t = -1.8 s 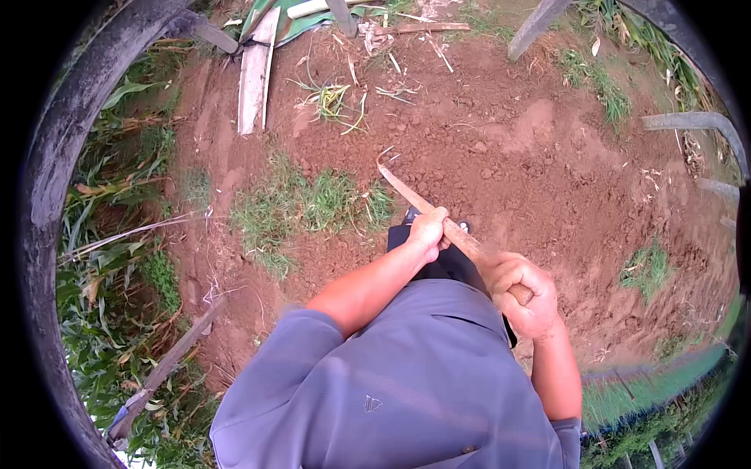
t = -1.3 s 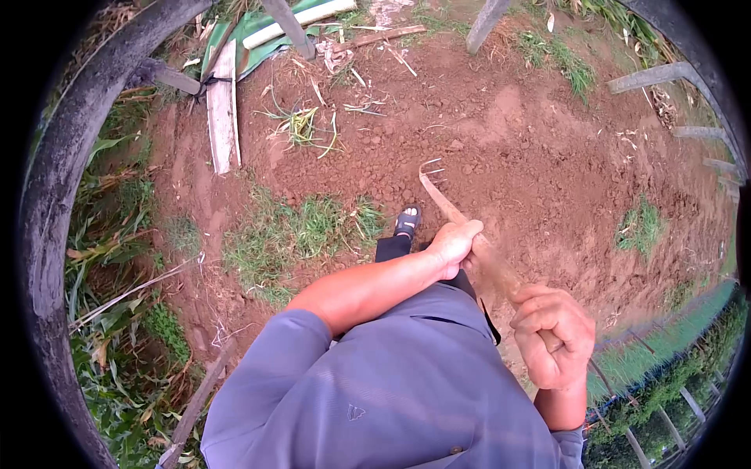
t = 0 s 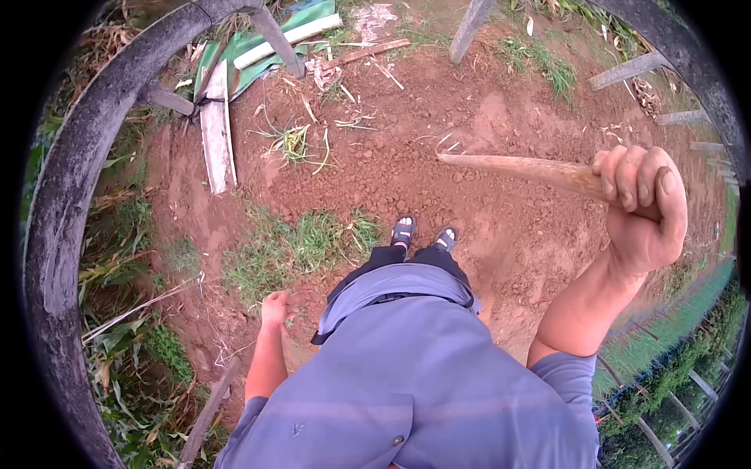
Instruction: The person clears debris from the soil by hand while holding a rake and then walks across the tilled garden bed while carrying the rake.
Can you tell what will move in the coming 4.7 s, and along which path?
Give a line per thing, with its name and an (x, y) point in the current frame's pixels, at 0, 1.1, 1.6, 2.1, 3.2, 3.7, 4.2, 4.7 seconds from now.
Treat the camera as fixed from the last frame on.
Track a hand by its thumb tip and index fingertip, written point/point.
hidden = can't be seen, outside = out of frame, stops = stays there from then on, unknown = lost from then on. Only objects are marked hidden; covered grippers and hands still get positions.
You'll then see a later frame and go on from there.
wooden-handled pronged rake: (516, 168) (529, 206) (505, 231) (465, 242) (381, 223) (476, 319) (540, 349) (610, 331)
left hand: (287, 293)/(290, 292) (291, 265)/(294, 265) (297, 257)/(301, 256) (322, 231)/(323, 228) (333, 164)/(330, 173) (471, 284)/(458, 289) (591, 326)/(575, 324) (645, 307)/(638, 303)
right hand: (658, 172)/(644, 201) (636, 262)/(616, 268) (576, 259)/(561, 268) (530, 217)/(517, 225) (481, 361)/(490, 357) (486, 391)/(482, 390) (470, 425)/(468, 425) (458, 421)/(456, 419)

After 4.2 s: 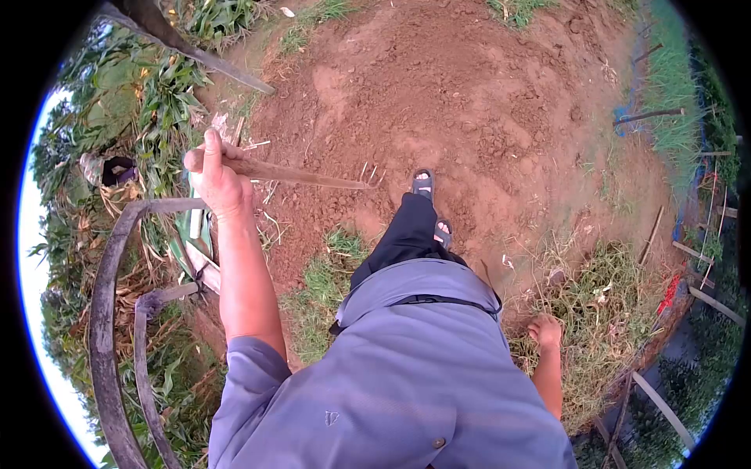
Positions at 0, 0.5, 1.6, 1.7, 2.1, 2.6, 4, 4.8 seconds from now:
wooden-handled pronged rake: (299, 176) (454, 51) (661, 66) (683, 69) (683, 91) hidden hidden (663, 36)
left hand: (209, 135)/(212, 149) outside/(390, 5) (664, 33)/(657, 35) unknown
right hand: (542, 313)/(540, 315) (525, 321)/(523, 319) (601, 278)/(597, 277) (625, 274)/(621, 273) (631, 272)/(629, 271) (654, 221)/(652, 220) unknown

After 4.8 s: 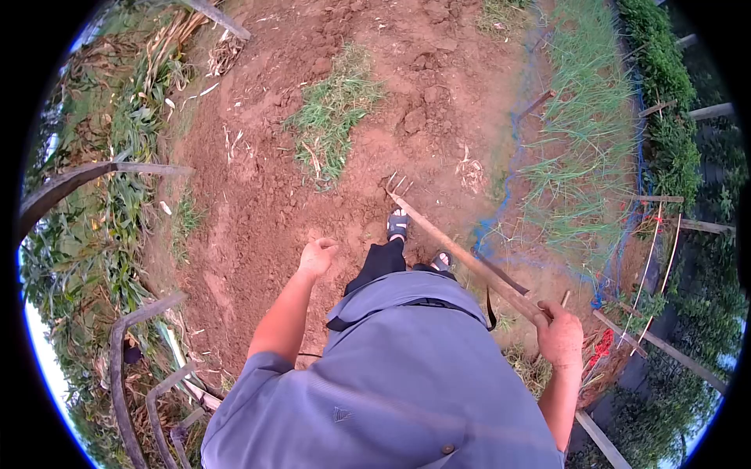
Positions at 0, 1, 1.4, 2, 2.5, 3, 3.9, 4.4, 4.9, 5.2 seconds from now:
wooden-handled pronged rake: (455, 250) (454, 227) (485, 225) (506, 180) (520, 239) (516, 225) (476, 134) (496, 119) (509, 153) (512, 155)
left hand: (336, 249)/(335, 247) (465, 230)/(458, 235) (477, 214)/(471, 216) (509, 193)/(499, 191) (524, 271)/(513, 265) (520, 257)/(510, 250) (485, 164)/(471, 159) (511, 149)/(497, 147) (523, 187)/(507, 182) (528, 193)/(512, 188)
right hand: (541, 318)/(545, 307) (510, 295)/(506, 264) (554, 285)/(551, 256) (539, 280)/(534, 271) (544, 366)/(540, 356) (526, 360)/(523, 351) (496, 214)/(488, 214) (527, 214)/(521, 212) (547, 242)/(536, 243) (548, 252)/(541, 247)

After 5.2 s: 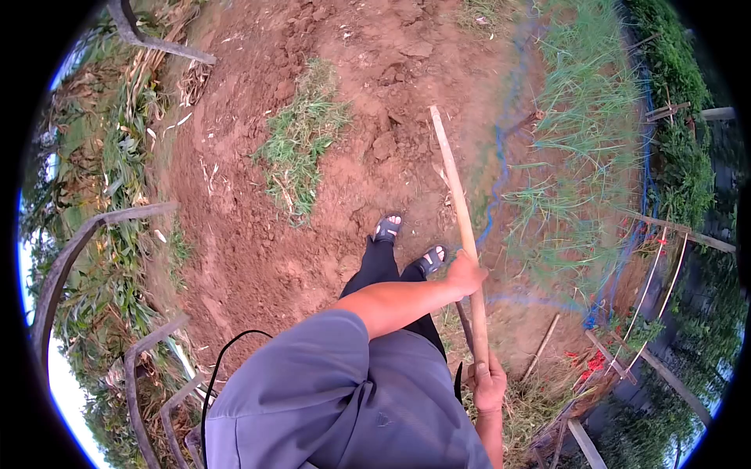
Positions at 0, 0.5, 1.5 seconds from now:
wooden-handled pronged rake: (465, 229) (454, 278) (426, 192)
left hand: (483, 272)/(466, 262) (466, 309)/(460, 312) (432, 182)/(425, 178)
right hand: (481, 361)/(481, 345) (481, 441)/(497, 421) (449, 333)/(470, 310)

